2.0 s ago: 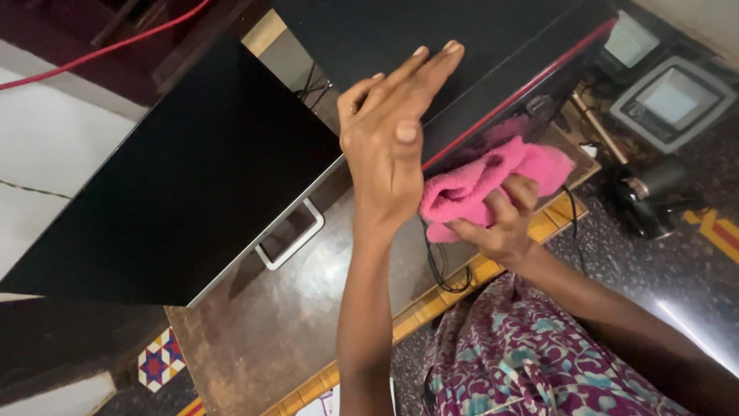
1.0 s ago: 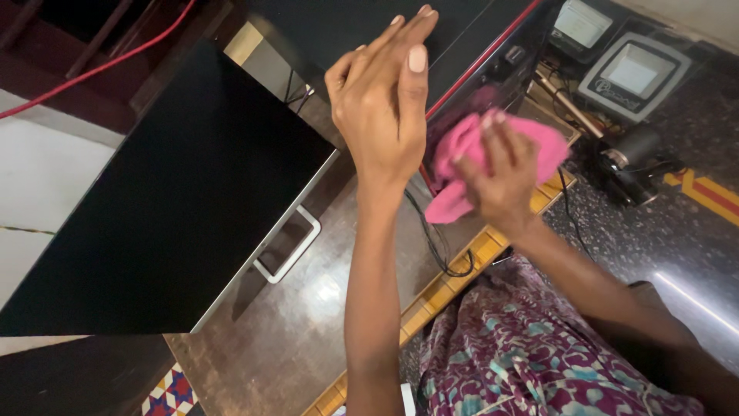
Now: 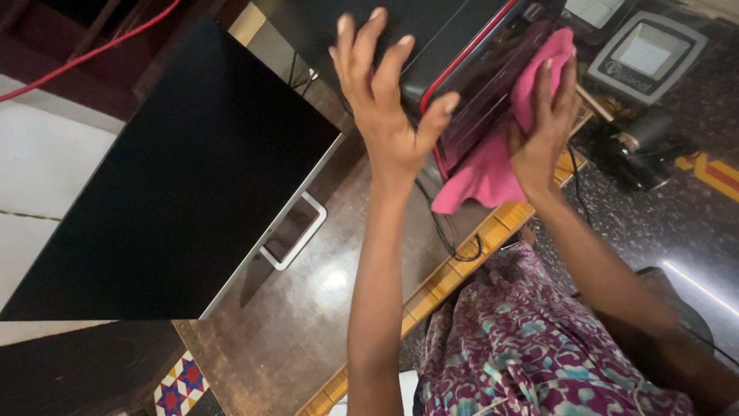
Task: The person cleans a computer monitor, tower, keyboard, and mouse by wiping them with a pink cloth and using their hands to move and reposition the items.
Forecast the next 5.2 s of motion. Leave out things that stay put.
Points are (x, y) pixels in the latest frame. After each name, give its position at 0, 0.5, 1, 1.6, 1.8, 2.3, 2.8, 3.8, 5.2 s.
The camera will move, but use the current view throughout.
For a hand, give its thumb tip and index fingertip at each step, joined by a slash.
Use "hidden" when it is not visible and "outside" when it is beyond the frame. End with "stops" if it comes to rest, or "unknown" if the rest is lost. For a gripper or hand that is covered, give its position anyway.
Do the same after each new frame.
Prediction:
pink cloth: (514, 133) (473, 177) (497, 157) (471, 206) (468, 213) (477, 199) (466, 268) (381, 130) (291, 43)
left hand: (452, 87)/(409, 38) (465, 150)/(386, 119) (465, 148)/(391, 120) (463, 148)/(391, 121) (463, 148)/(389, 122) (464, 149)/(390, 121) (438, 181)/(398, 149) (392, 130)/(324, 121) outside
right hand: (515, 117)/(541, 77) (466, 185)/(472, 147) (497, 151)/(533, 98) (460, 204)/(474, 156) (455, 212)/(466, 166) (485, 157)/(518, 122) (458, 225)/(470, 179) outside unknown

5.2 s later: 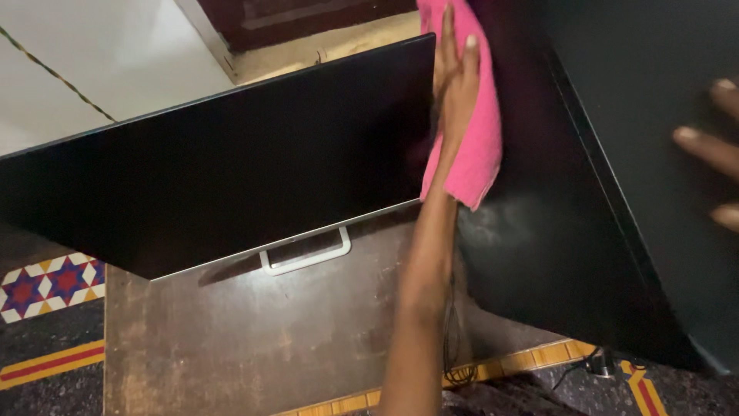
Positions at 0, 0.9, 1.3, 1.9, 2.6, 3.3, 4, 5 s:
pink cloth: (468, 110) (451, 203) (462, 251) (519, 226) (516, 311) outside outside outside
left hand: (473, 45)/(447, 14) (439, 162)/(434, 160) (460, 216)/(442, 200) (543, 192)/(511, 140) (529, 282)/(502, 237) outside (660, 85)/outside (663, 100)/outside

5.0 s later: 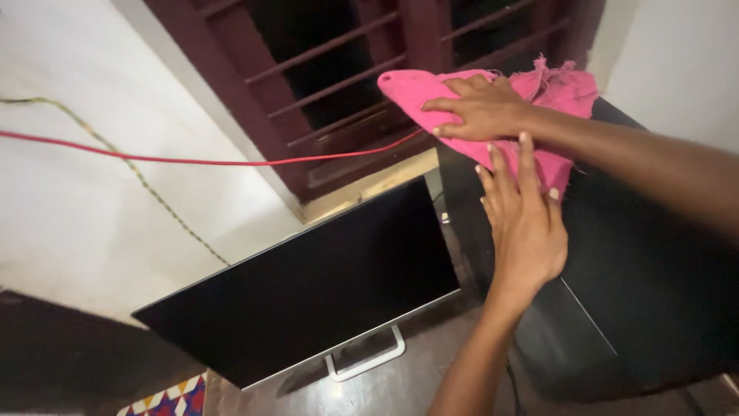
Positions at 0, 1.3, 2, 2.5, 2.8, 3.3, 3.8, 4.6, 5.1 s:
pink cloth: (502, 116) (717, 229) (734, 301) (631, 142) (582, 123) (579, 211) (581, 250) (572, 240) (646, 345)
left hand: (555, 192)/(521, 135) (617, 204)/(537, 156) (640, 174)/(584, 124) (630, 176)/(586, 124) (639, 177)/(591, 124) stops
right hand: (436, 134)/(426, 105) (703, 260)/(659, 198) (728, 280)/(679, 238) (634, 119)/(602, 97) (582, 104)/(564, 83) (574, 192)/(554, 178) (572, 231)/(553, 216) (568, 224)/(551, 213) (620, 308)/(609, 291)

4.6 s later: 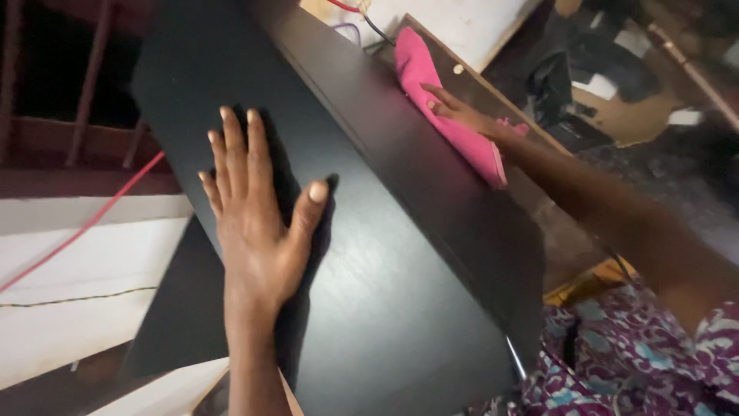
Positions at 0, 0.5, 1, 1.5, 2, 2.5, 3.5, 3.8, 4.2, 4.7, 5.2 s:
pink cloth: (450, 116) (541, 213) (646, 325) (545, 297) (472, 333) (450, 311) (445, 371) (397, 334) (383, 349) (363, 376) (330, 370)
looped black cable: (443, 322) (443, 322) (443, 322) (442, 303) (412, 325) (401, 337) (410, 298) (397, 318) stops
right hand: (432, 106)/(422, 86) (511, 183)/(505, 158) (619, 247)/(631, 221) (532, 305)/(538, 285) (467, 349)/(454, 319) (422, 318)/(411, 293) (451, 390)/(433, 361) (383, 336)/(359, 310) (370, 371)/(352, 348) (357, 395)/(339, 377) (321, 382)/(306, 368)

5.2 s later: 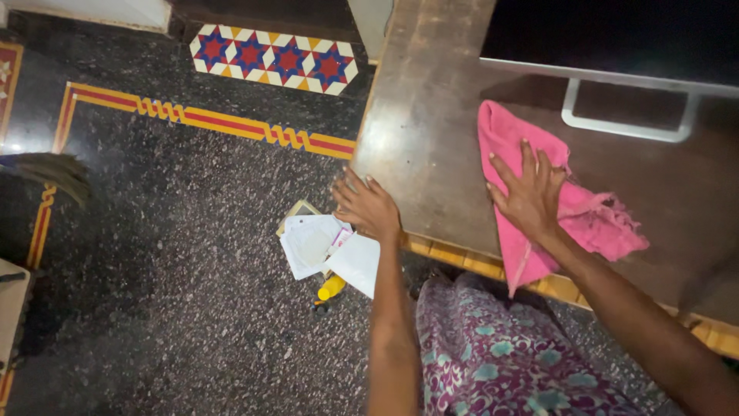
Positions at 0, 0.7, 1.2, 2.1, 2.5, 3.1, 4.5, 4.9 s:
pink cloth: (545, 196) (452, 140) (460, 219) (676, 374) outside (630, 347) outside (564, 348)
wooden sliding keyboard tray: (583, 295) (583, 295) (583, 295) (583, 295) (583, 295) (586, 288) (577, 325) (578, 318)
left hand: (369, 177)/(344, 167) (364, 184)/(333, 178) (348, 211)/(329, 203) (505, 263)/(495, 254) (505, 262)/(493, 251) (435, 242)/(421, 232) (407, 312)/(413, 306) (389, 315)/(408, 307)
right hand: (489, 190)/(492, 158) (397, 145)/(390, 117) (408, 249)/(393, 220) (658, 372)/(686, 338) outside (680, 336)/(662, 322) outside/(691, 414) (531, 339)/(534, 317)

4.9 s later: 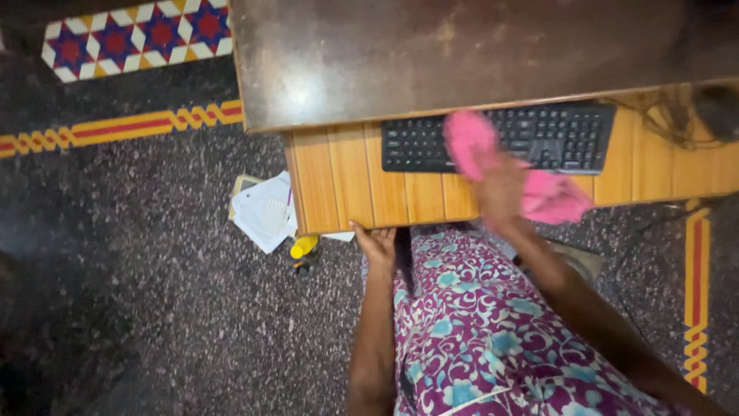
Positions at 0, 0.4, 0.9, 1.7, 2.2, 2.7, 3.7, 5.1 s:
pink cloth: (508, 173) (409, 200) (378, 183) (350, 192) (417, 228) (543, 243) (568, 179) (510, 183)
black keyboard: (497, 140) (497, 140) (497, 140) (497, 140) (497, 140) (497, 140) (496, 145) (493, 173)
left hand: (350, 227)/(369, 217) (351, 231)/(374, 215) (357, 234)/(378, 216) (349, 253)/(371, 223) (342, 259)/(372, 229) (358, 225)/(369, 221) (389, 153)/(374, 146) (383, 167)/(386, 161)
right hand: (478, 179)/(475, 159) (373, 206)/(356, 175) (327, 150)/(330, 122) (306, 191)/(284, 169) (378, 255)/(353, 237) (541, 226)/(540, 200) (555, 159)/(558, 123) (478, 169)/(446, 137)

